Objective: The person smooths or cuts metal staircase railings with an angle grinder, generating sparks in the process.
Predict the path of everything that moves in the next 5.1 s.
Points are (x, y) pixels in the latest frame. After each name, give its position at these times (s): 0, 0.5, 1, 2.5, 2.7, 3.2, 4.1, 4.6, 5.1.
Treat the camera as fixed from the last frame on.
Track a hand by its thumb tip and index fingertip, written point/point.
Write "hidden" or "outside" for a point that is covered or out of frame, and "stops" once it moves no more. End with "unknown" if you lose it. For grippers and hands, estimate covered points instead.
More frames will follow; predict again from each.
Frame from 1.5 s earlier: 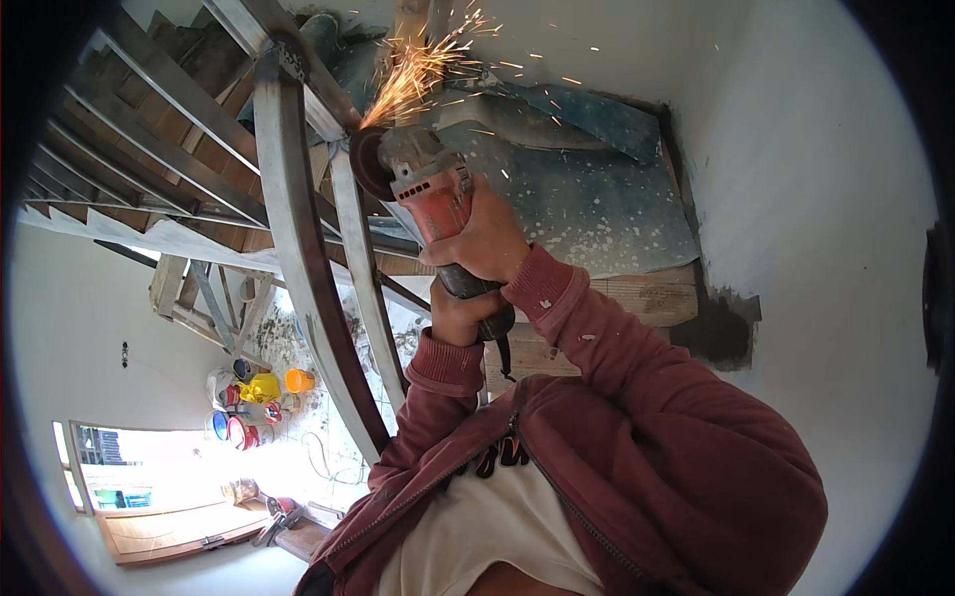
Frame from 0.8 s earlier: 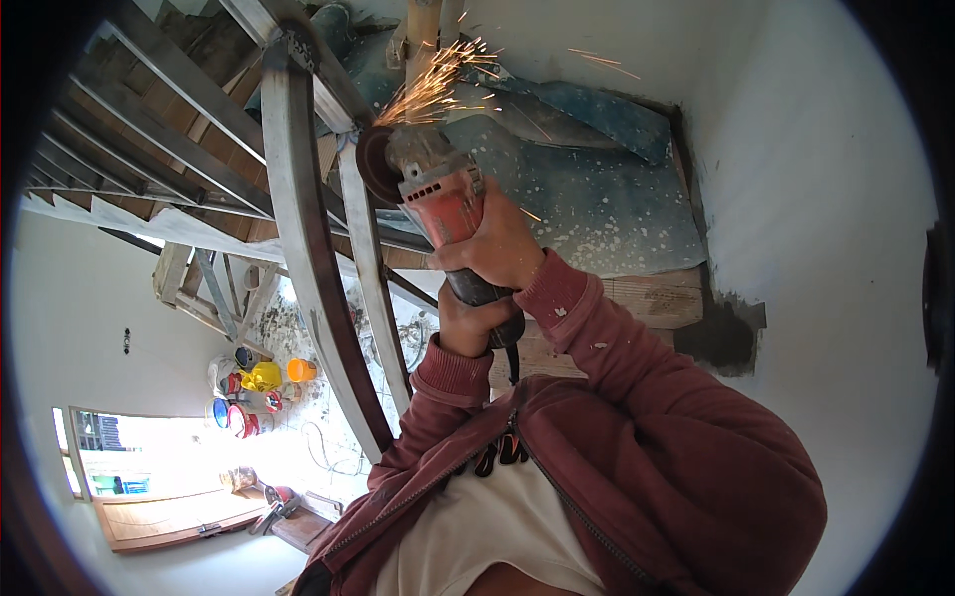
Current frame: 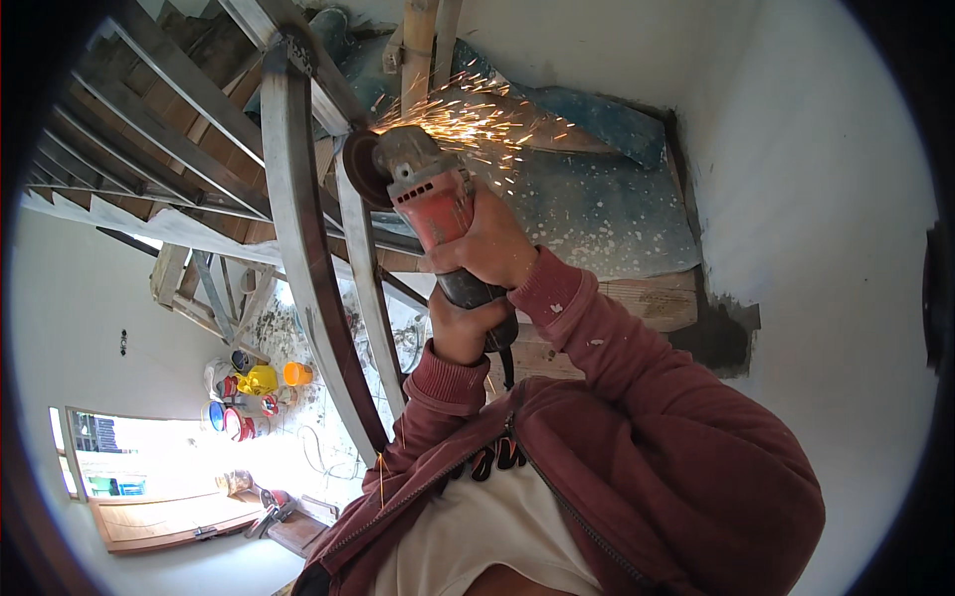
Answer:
red and black angle grinder: (440, 219) (437, 221) (453, 242) (435, 218) (430, 216) (492, 259) (463, 234) (463, 215) (465, 211)
left hand: (504, 305)/(490, 271) (505, 302)/(488, 267) (515, 316)/(498, 281) (509, 300)/(488, 266) (505, 298)/(487, 265) (548, 342)/(527, 308) (537, 313)/(509, 277) (533, 296)/(501, 255) (534, 290)/(503, 250)
right hand: (426, 260)/(445, 189) (422, 261)/(436, 192) (440, 273)/(443, 213) (425, 263)/(440, 187) (426, 259)/(434, 188) (478, 299)/(495, 233) (458, 276)/(460, 204) (450, 259)/(447, 191) (448, 257)/(442, 190)

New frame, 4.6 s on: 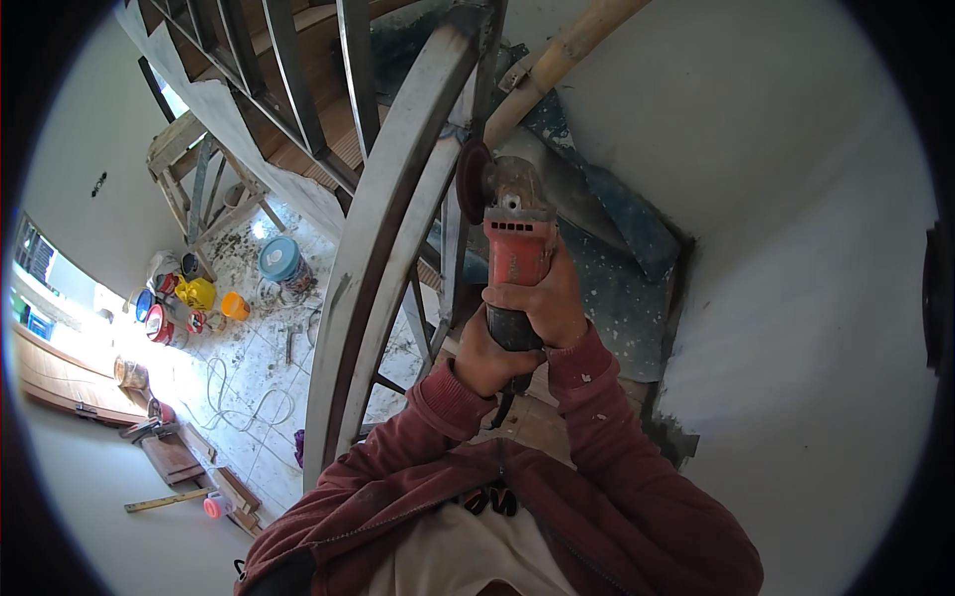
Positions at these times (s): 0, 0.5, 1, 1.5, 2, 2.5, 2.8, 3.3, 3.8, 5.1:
red and black angle grinder: (516, 258) (521, 255) (521, 258) (518, 257) (510, 267) (510, 259) (512, 256) (503, 257) (521, 314) (572, 404)
left hand: (541, 358)/(524, 307) (544, 353)/(529, 304) (544, 358)/(526, 303) (538, 356)/(521, 310) (532, 364)/(517, 317) (532, 357)/(514, 307) (530, 353)/(514, 304) (524, 353)/(516, 313) (532, 402)/(526, 362) (572, 478)/(570, 448)
right hand: (491, 293)/(514, 230) (493, 291)/(513, 226) (490, 296)/(511, 228) (489, 293)/(509, 231) (484, 302)/(506, 238) (483, 292)/(507, 230) (483, 290)/(506, 224) (478, 289)/(497, 226) (496, 341)/(526, 288) (571, 414)/(563, 403)

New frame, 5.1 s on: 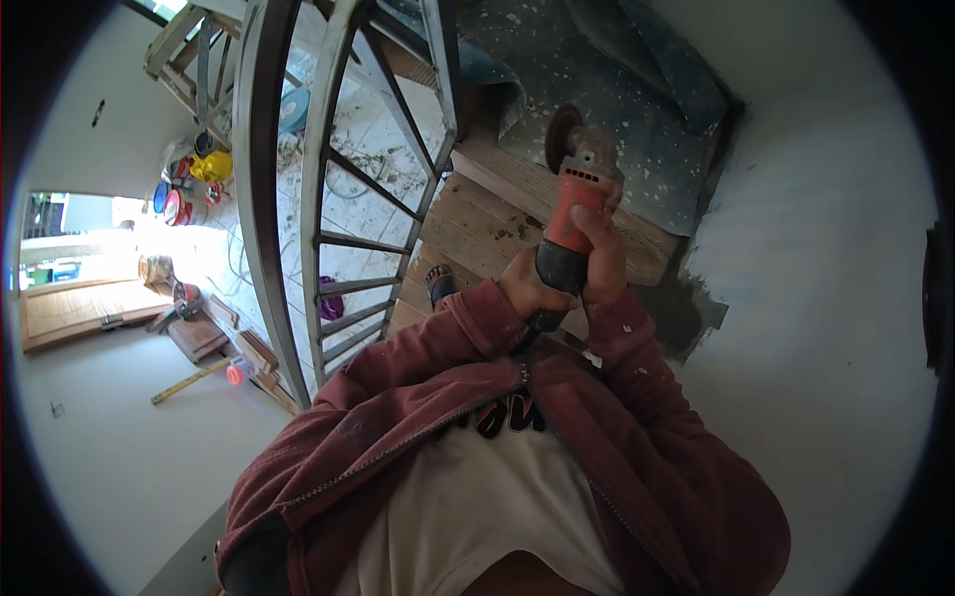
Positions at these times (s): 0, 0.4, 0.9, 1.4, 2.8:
red and black angle grinder: (577, 206) (592, 209) (592, 206) (566, 210) (682, 161)
left hand: (570, 304)/(573, 266) (588, 308)/(590, 258) (593, 308)/(589, 258) (578, 306)/(575, 256) (432, 319)/(432, 300)
right hand: (574, 216)/(567, 205) (632, 205)/(585, 201) (644, 194)/(581, 194) (602, 206)/(568, 194) (685, 159)/(658, 139)

